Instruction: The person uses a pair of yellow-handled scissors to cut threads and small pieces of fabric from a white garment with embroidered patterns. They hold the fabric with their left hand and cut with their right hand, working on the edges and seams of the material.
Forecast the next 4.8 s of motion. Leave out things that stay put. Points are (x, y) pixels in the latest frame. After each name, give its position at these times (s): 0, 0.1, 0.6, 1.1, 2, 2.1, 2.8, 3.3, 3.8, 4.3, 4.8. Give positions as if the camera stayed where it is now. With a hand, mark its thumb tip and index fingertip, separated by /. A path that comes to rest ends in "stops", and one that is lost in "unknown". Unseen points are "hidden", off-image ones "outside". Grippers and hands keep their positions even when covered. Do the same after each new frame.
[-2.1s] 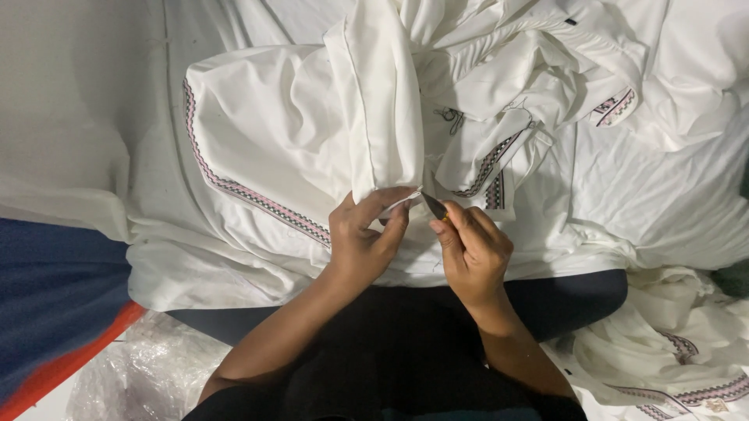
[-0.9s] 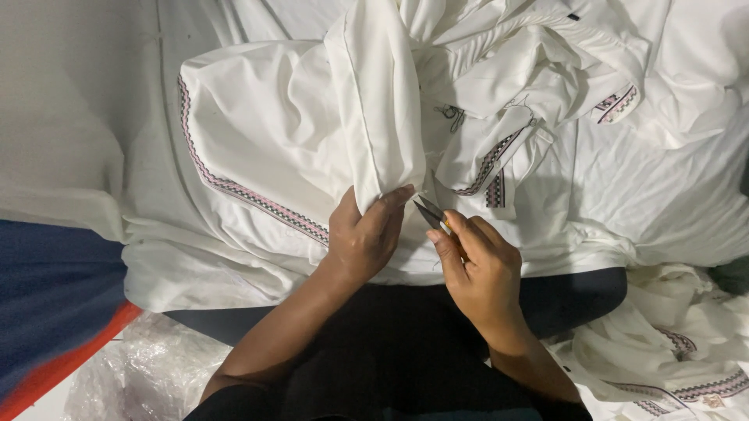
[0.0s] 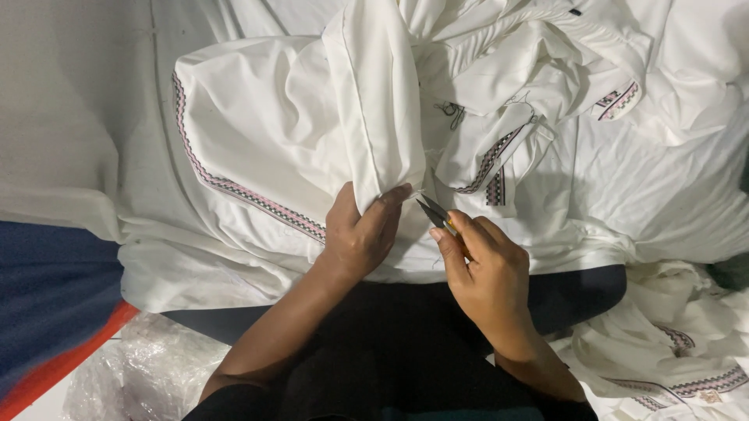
yellow-handled thread scissors: (446, 221) (446, 221) (441, 225) (439, 221) (451, 209) (446, 212) (448, 209) (445, 208) (444, 201) (436, 208) (499, 197)
left hand: (393, 192)/(407, 186) (393, 192)/(407, 187) (393, 195)/(406, 189) (392, 196)/(405, 190) (401, 194)/(407, 189) (402, 196)/(408, 192) (406, 190)/(407, 195) (392, 187)/(391, 191) (394, 190)/(392, 194) (390, 190)/(391, 191) (381, 188)/(382, 189)
right hand: (433, 229)/(446, 213) (434, 228)/(446, 213) (431, 230)/(440, 213) (430, 229)/(437, 212) (432, 215)/(437, 198) (416, 212)/(422, 195) (416, 202)/(424, 187) (419, 193)/(421, 191) (423, 188)/(422, 189) (413, 191)/(412, 192) (478, 188)/(477, 191)

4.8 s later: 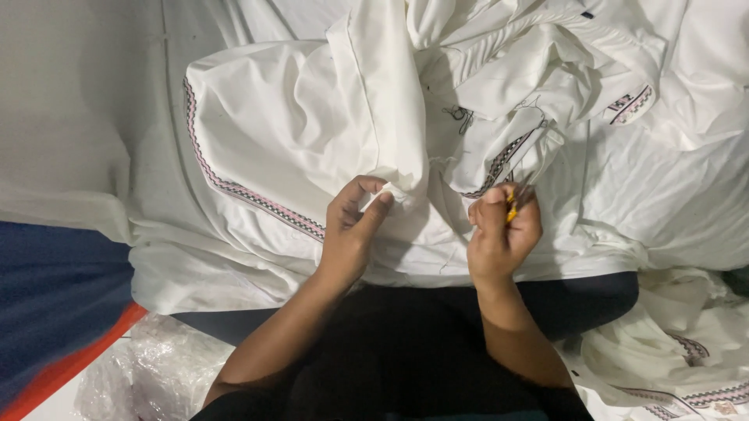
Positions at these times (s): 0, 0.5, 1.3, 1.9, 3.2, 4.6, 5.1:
yellow-handled thread scissors: (511, 202) (475, 208) (457, 213) (423, 220) (429, 219) (455, 202) (445, 213)
right hand: (489, 192)/(489, 196) (459, 190)/(453, 192) (442, 207)/(438, 214) (411, 195)/(409, 193) (420, 233)/(431, 209) (451, 212)/(443, 202) (419, 197)/(421, 200)

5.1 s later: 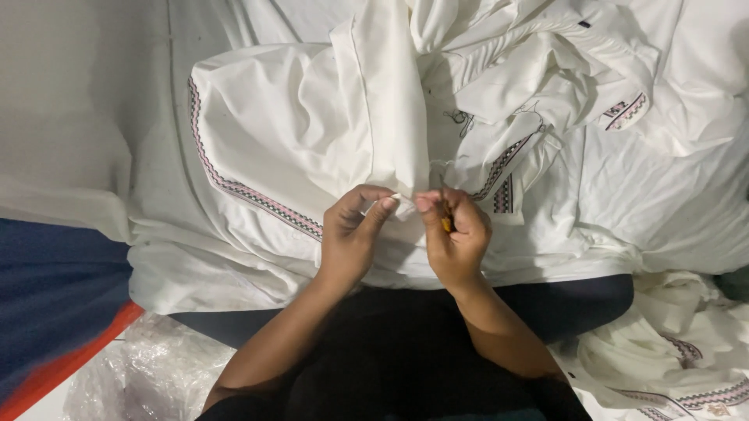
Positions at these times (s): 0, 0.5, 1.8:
yellow-handled thread scissors: (446, 216) (462, 222) (517, 204)
left hand: (393, 198)/(397, 197) (390, 204)/(385, 197) (373, 223)/(364, 165)
right hand: (420, 200)/(422, 203) (431, 216)/(436, 215) (500, 194)/(500, 214)

